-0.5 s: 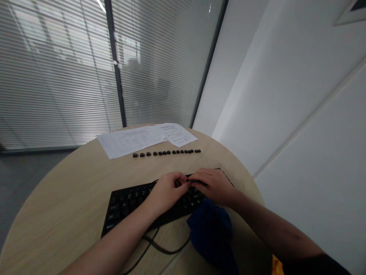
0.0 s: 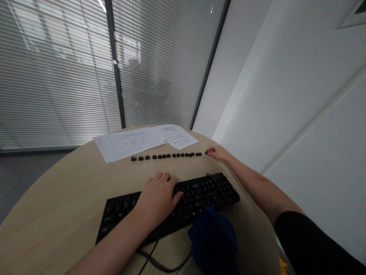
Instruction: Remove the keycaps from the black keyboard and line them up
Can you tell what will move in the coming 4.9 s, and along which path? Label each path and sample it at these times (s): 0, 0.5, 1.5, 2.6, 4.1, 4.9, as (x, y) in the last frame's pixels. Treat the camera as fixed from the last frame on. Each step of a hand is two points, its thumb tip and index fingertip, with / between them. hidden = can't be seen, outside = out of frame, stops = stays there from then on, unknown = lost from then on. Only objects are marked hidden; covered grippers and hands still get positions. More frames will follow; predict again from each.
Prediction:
keycap puller: hidden hidden (224, 155) (129, 198) (144, 178) (141, 189)
black keycap: hidden hidden hidden (115, 211) (120, 171) (117, 172)
left hand: (180, 193)/(176, 188) (183, 200)/(183, 186) (186, 198)/(184, 180) (113, 222)/(116, 220) (118, 176)/(121, 173) (115, 175)/(119, 170)
right hand: (208, 154)/(206, 153) (205, 155)/(203, 153) (228, 152)/(224, 153) (119, 207)/(123, 209) (137, 178)/(140, 183) (130, 199)/(133, 202)

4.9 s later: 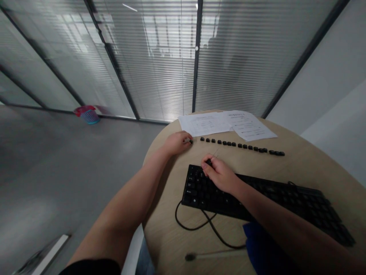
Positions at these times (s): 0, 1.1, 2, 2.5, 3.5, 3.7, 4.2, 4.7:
keycap puller: (209, 161) (209, 161) (212, 155) stops
black keycap: hidden (196, 168) (196, 142) stops
left hand: (189, 144)/(192, 141) (190, 172)/(193, 171) (195, 144)/(196, 141) (194, 144)/(198, 140) (190, 143)/(192, 137) (189, 143)/(193, 137) (193, 146)/(194, 145) (195, 145)/(195, 138)
right hand: (201, 165)/(202, 168) (204, 161)/(205, 165) (208, 153)/(208, 157) (208, 152)/(208, 156) (208, 152)/(208, 157) stops

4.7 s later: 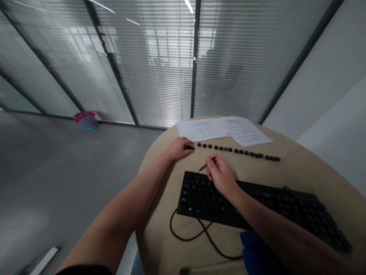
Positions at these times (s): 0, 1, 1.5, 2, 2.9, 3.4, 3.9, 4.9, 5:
keycap puller: (209, 163) (209, 165) (203, 174) (214, 168) (217, 163) stops
black keycap: hidden hidden (196, 178) (201, 173) (197, 156) (197, 148) stops
left hand: (192, 151)/(193, 144) (191, 179)/(195, 174) (191, 181)/(195, 179) (190, 180)/(195, 177) (198, 158)/(197, 157) (197, 151)/(199, 149) stops
right hand: (207, 158)/(207, 165) (200, 167)/(202, 172) (197, 180)/(200, 182) (209, 167)/(211, 172) (213, 160)/(213, 165) (211, 162)/(212, 166) (212, 162)/(212, 166) stops

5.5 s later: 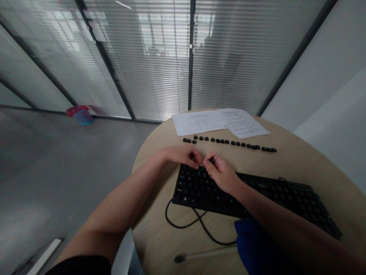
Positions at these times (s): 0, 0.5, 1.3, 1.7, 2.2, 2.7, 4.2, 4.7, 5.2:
keycap puller: (212, 160) (204, 167) (216, 153) (216, 154) (214, 154) (214, 155) (211, 168) (233, 156) (234, 161)
black keycap: hidden hidden (204, 160) (204, 160) (200, 140) stops
left hand: (198, 168)/(200, 167) (197, 172)/(198, 171) (202, 161)/(205, 159) (202, 161)/(203, 160) (198, 143)/(199, 141) (197, 144)/(199, 141) (210, 161)/(208, 163) (211, 157)/(209, 160) (217, 165)/(220, 162)
right hand: (203, 162)/(205, 166) (198, 173)/(199, 174) (212, 150)/(211, 156) (209, 151)/(210, 156) (209, 151)/(210, 156) (210, 151)/(209, 156) (204, 172)/(208, 175) (228, 154)/(230, 158) (231, 160)/(229, 165)

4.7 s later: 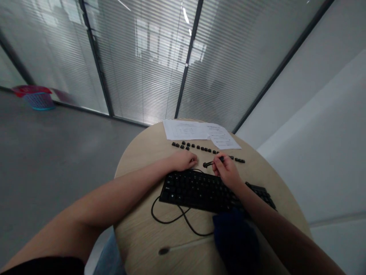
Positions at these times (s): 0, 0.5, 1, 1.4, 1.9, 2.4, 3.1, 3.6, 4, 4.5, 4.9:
keycap puller: (216, 160) (216, 165) (218, 165) (218, 165) (218, 165) (218, 166) (218, 166) (211, 168) (209, 169) (212, 169) (221, 162)
black keycap: (205, 165) (206, 165) (196, 149) (193, 149) stops
left hand: (196, 162)/(194, 164) (202, 168)/(204, 167) (192, 151)/(193, 149) (189, 151)/(191, 150) (190, 151)/(189, 149) (188, 146)/(187, 144) (205, 168)/(197, 171) (204, 168)/(200, 171) (204, 162)/(200, 167) (204, 161)/(198, 167) (208, 163)/(204, 164)
right hand: (213, 158)/(213, 163) (214, 164)/(212, 169) (215, 162)/(213, 166) (213, 163)/(212, 168) (213, 164)/(212, 168) (213, 164)/(212, 168) (216, 162)/(216, 167) (203, 170)/(204, 174) (202, 171)/(203, 175) (204, 169)/(206, 174) (218, 159)/(216, 166)

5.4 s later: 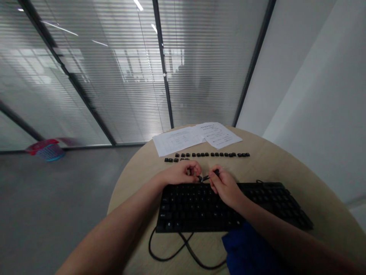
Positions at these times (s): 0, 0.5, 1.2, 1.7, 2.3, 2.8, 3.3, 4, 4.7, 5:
keycap puller: (213, 174) (213, 173) (212, 175) (213, 175) (216, 177) (208, 182) (216, 175) (218, 174) (218, 171) (217, 171)
black keycap: (201, 180) (191, 158) (192, 161) (192, 161) (194, 160) (194, 160) (194, 160) (194, 160) hidden hidden
black keycap: hidden hidden hidden hidden hidden hidden (203, 185) (201, 178) (198, 159) (198, 159)
left hand: (197, 179)/(197, 176) (189, 160)/(190, 158) (190, 162)/(191, 160) (191, 161)/(191, 159) (202, 175)/(202, 179) (203, 178)/(203, 182) (203, 172)/(204, 176) (201, 179)/(199, 178) (197, 161)/(198, 160) (197, 161)/(197, 159)
right hand: (208, 170)/(210, 177) (207, 171)/(209, 176) (207, 174)/(207, 178) (207, 174)/(207, 178) (208, 175)/(210, 181) (201, 189)/(203, 191) (212, 170)/(214, 177) (216, 167)/(216, 173) (215, 166)/(214, 172) (214, 166)/(213, 173)

